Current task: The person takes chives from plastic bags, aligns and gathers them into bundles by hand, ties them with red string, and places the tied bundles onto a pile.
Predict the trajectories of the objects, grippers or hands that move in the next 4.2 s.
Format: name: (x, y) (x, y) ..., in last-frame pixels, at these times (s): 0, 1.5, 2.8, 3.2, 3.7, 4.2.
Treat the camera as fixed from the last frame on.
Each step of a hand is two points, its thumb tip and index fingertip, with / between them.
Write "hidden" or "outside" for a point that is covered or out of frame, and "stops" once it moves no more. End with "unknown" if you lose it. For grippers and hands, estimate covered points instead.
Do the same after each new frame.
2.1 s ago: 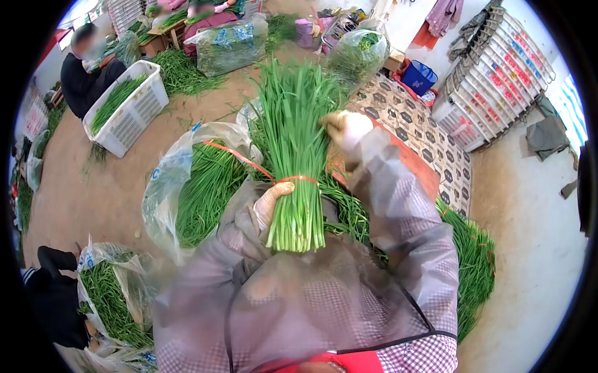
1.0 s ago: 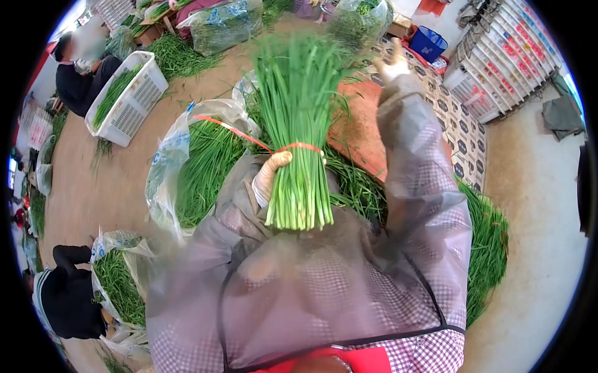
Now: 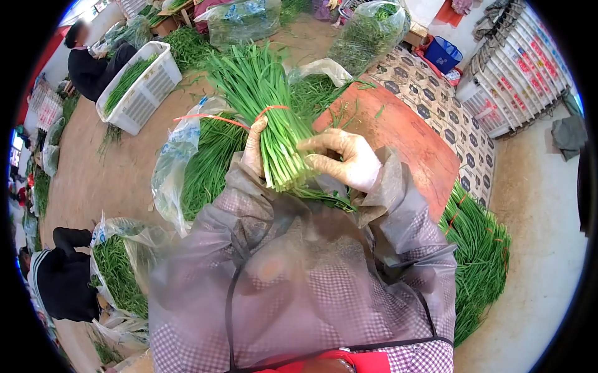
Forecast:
tied bundle of chives: (268, 112) (279, 114) (414, 173) (447, 181) (475, 220) (501, 296)
left hand: (262, 119)/(294, 119) (277, 116)/(300, 118) (346, 142)/(373, 182) (364, 129)/(359, 94) (445, 224)/(467, 194) (423, 185)/(437, 162)
right hand: (315, 161)/(309, 145) (340, 152)/(341, 166) (375, 172)/(381, 129) (411, 179)/(425, 143) (471, 228)/(478, 208) (505, 313)/(497, 303)

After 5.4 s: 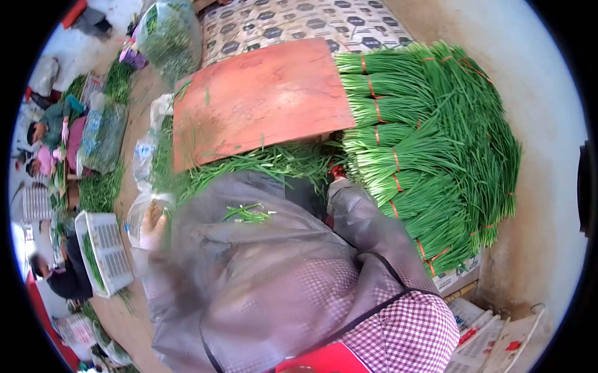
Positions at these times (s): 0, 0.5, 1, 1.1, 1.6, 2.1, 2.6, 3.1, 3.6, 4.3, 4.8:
red string: hidden hidden hidden hidden (260, 67) (241, 101) (245, 102) (239, 102) (245, 96) stops
left hand: (163, 218)/(154, 200) (158, 246)/(151, 234) (159, 247)/(153, 235) (158, 246)/(152, 234) (184, 174)/(180, 157) (196, 166)/(195, 157) (107, 210)/(111, 220) (106, 217)/(93, 234) (118, 235)/(124, 219) (189, 283)/(188, 278) (159, 259)/(157, 257)
right hand: (322, 193)/(324, 191) (321, 198)/(324, 198) (322, 198)/(325, 201) (320, 198)/(323, 201) (273, 70)/(261, 66) (245, 114)/(243, 117) (260, 93)/(255, 85) (258, 97)/(260, 95) (272, 101)/(270, 99) (166, 170)/(165, 169) (173, 240)/(175, 239)

